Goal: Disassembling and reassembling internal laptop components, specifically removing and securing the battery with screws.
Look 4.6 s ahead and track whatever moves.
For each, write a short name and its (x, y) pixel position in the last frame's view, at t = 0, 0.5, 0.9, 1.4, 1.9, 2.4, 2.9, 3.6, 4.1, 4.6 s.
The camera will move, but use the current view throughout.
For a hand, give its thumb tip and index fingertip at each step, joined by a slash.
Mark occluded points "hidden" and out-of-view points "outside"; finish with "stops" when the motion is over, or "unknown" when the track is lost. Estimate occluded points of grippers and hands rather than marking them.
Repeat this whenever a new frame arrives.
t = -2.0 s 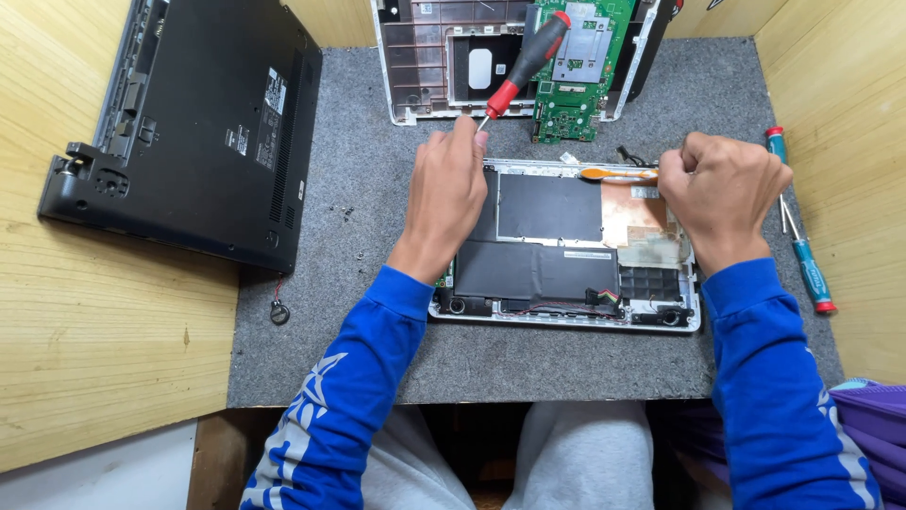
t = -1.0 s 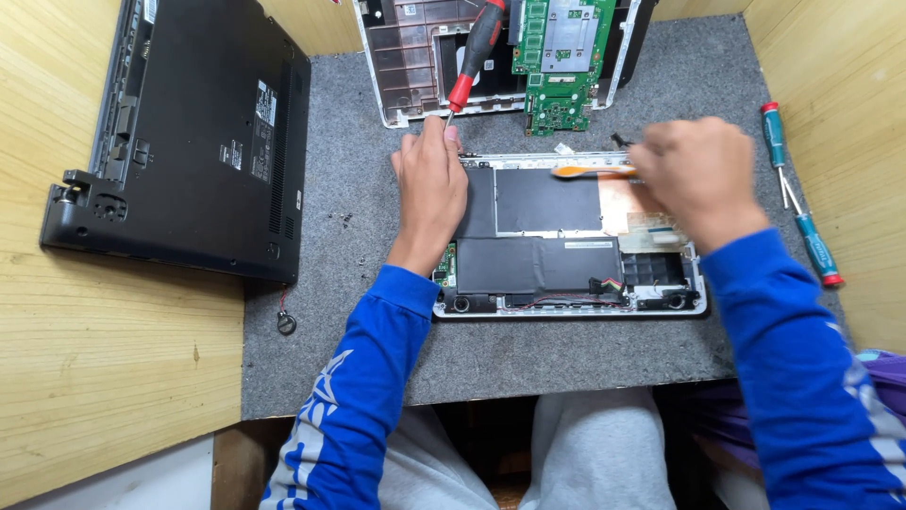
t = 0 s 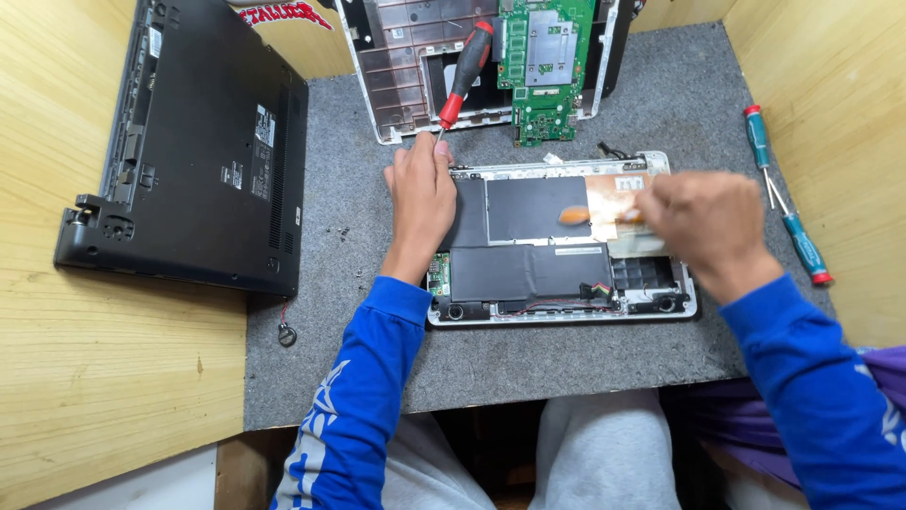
orange and white toothbrush: (631, 215) (560, 169) (576, 188) (642, 199) (713, 195) (644, 227) (677, 241) (684, 195) (687, 214) (695, 234)
right hand: (661, 182)/(678, 220) (579, 151)/(596, 172) (596, 169)/(613, 196) (672, 174)/(687, 215) (736, 179)/(751, 207) (696, 195)/(701, 228) (696, 243)/(703, 225) (702, 216)/(690, 197) (711, 239)/(700, 219) (702, 262)/(708, 259)

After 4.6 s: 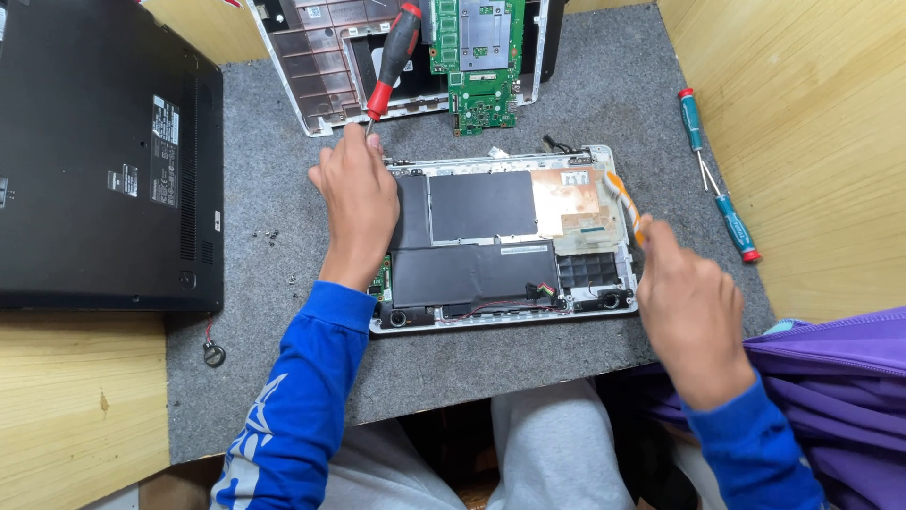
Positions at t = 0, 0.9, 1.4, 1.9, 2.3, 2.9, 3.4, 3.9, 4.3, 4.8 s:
orange and white toothbrush: (636, 224) (599, 332) (595, 327) (592, 339) (525, 324) (666, 186) (580, 189) stops
red and black screwdriver: (386, 79) (382, 95) (381, 92) (374, 99) (378, 99) (353, 79) (490, 119) (505, 121) (495, 136) (508, 126)
left hand: (369, 141)/(377, 161) (360, 149)/(369, 165) (359, 151)/(368, 164) (359, 148)/(366, 165) (361, 148)/(367, 165) (342, 137)/(356, 152) (438, 171)/(432, 171) (266, 289)/(260, 278) (281, 276)/(279, 281) (350, 173)/(339, 170)
right hand: (644, 251)/(650, 247) (613, 360)/(610, 335) (614, 358)/(614, 331) (602, 366)/(608, 358) (544, 349)/(550, 346) (681, 214)/(684, 192) (473, 127)/(490, 104) (502, 107)/(510, 108) (486, 125)/(495, 122) (503, 119)/(514, 111)

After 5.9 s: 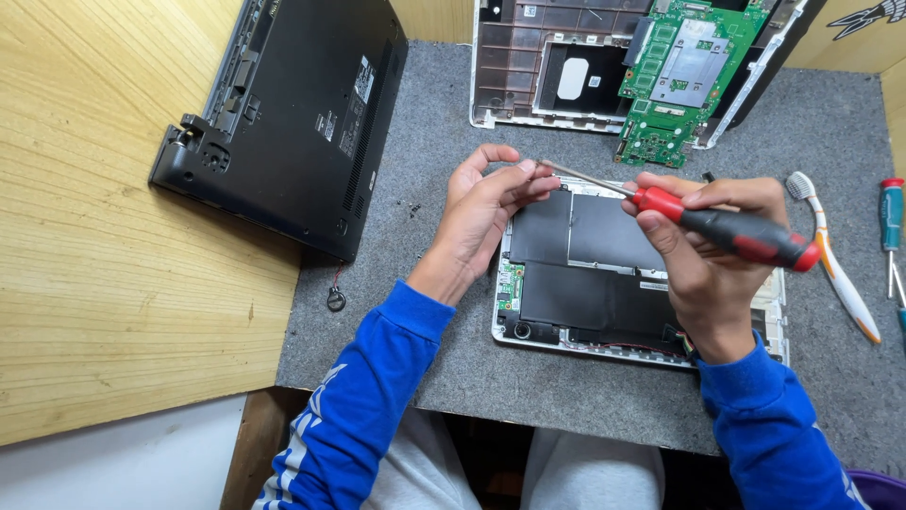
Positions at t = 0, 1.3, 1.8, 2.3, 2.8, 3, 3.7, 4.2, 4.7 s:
red and black screwdriver: (687, 215) (761, 195) (851, 229) (827, 231) (815, 239) (812, 237) (752, 180) (753, 193) (739, 203)
tiny screw: (539, 162) (574, 166) (664, 272) (656, 268) (652, 270) (652, 268) hidden hidden hidden
left hand: (534, 170)/(517, 160) (548, 171)/(548, 148) (613, 263)/(610, 257) (623, 285)/(625, 276) (621, 282)/(624, 274) (621, 279)/(624, 273) (684, 250)/(703, 241) (691, 259)/(707, 247) (697, 259)/(701, 249)
right hand: (637, 210)/(690, 204) (722, 184)/(778, 175) (835, 204)/(862, 201) (791, 214)/(832, 205) (782, 221)/(825, 211) (765, 223)/(790, 224) (724, 216)/(734, 149) (709, 234)/(723, 188) (688, 237)/(721, 203)

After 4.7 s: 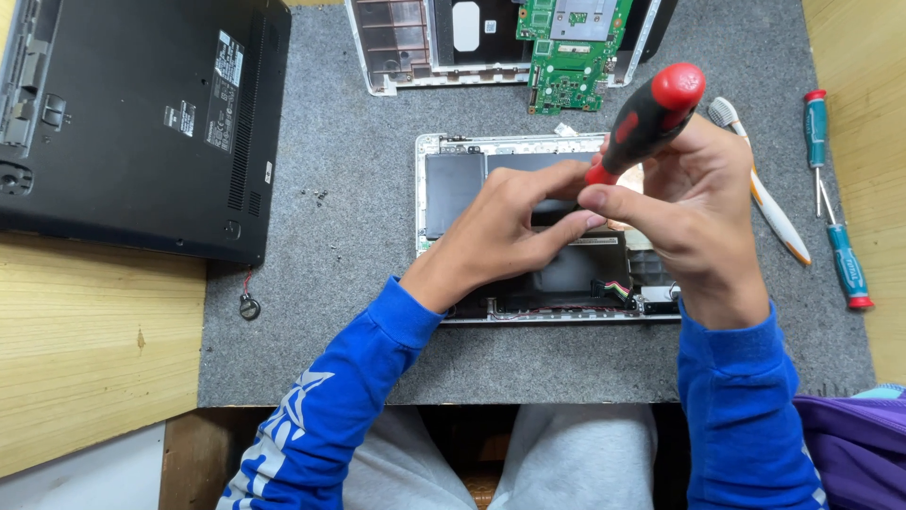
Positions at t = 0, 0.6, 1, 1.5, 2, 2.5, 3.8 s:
red and black screwdriver: (627, 142) (662, 129) (639, 127) (635, 137) (644, 142) (715, 118) (705, 68)
left hand: (595, 210)/(599, 198) (583, 204)/(612, 192) (582, 204)/(593, 205) (583, 210)/(590, 208) (574, 221)/(587, 196) (333, 249)/(326, 230) (415, 150)/(435, 159)
right hand: (581, 187)/(610, 145) (599, 181)/(597, 117) (579, 184)/(595, 126) (589, 186)/(600, 124) (579, 171)/(626, 154) (738, 98)/(750, 89) (688, 57)/(701, 47)

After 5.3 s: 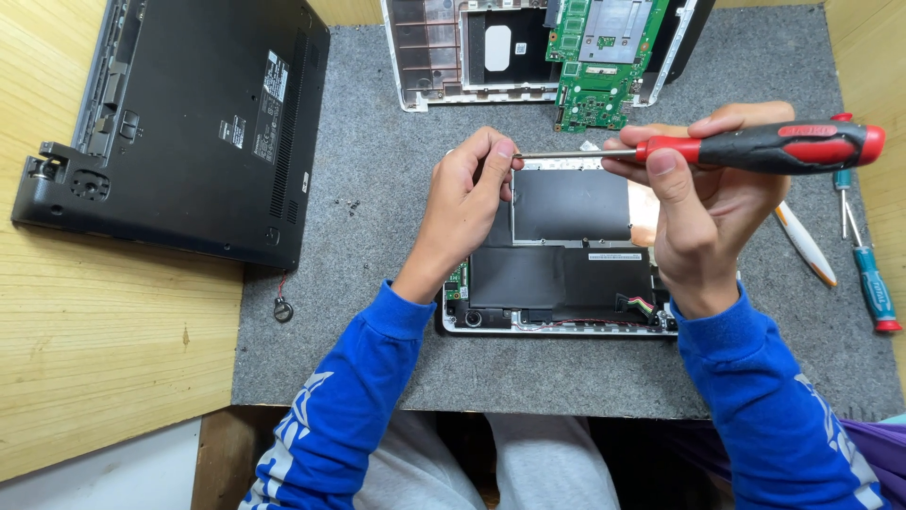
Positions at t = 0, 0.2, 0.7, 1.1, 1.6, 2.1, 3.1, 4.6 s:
red and black screwdriver: (701, 150) (684, 169) (724, 150) (630, 204) (611, 208) (597, 221) (593, 212) (680, 175)
white laptop chassis with battery: (583, 246) (583, 246) (583, 246) (582, 239) (580, 217) stops
tiny screw: (515, 156) (515, 155) (527, 214) (520, 299) (505, 279) (504, 277) hidden (533, 210)
left hand: (507, 143)/(515, 170) (505, 142)/(515, 169) (521, 176)/(534, 158) (547, 175)/(538, 152) (531, 133)/(519, 132) (503, 180)/(501, 179) (533, 286)/(532, 273) (523, 235)/(535, 216)
right hand: (656, 143)/(707, 129) (637, 163)/(683, 145) (687, 150)/(722, 121) (584, 228)/(599, 188) (561, 230)/(580, 191) (554, 239)/(569, 205) (548, 244)/(571, 212) (636, 169)/(673, 151)

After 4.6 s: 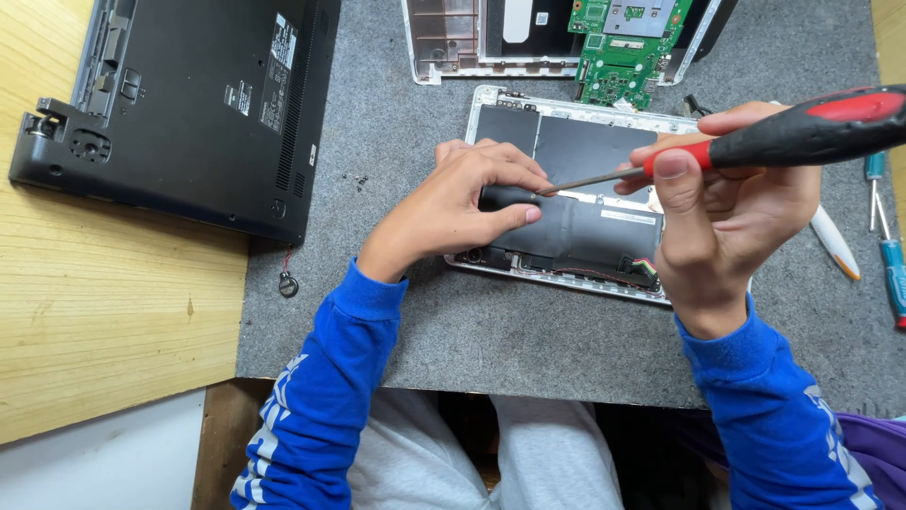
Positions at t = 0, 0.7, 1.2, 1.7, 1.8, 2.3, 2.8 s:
red and black screwdriver: (715, 153) (725, 152) (711, 152) (709, 147) (708, 146) (685, 150) (659, 167)
tiny screw: (549, 190) (539, 184) (531, 187) (534, 186) (535, 186) (526, 179) (524, 246)
left hand: (538, 216)/(550, 197) (542, 194)/(531, 198) (528, 187)/(516, 194) (530, 182)/(517, 190) (531, 183)/(518, 190) (540, 187)/(521, 180) (527, 224)/(533, 166)
right hand: (667, 145)/(708, 127) (685, 137)/(723, 122) (661, 147)/(700, 131) (660, 141)/(702, 124) (660, 141)/(700, 123) (640, 146)/(679, 127) (608, 175)/(640, 149)

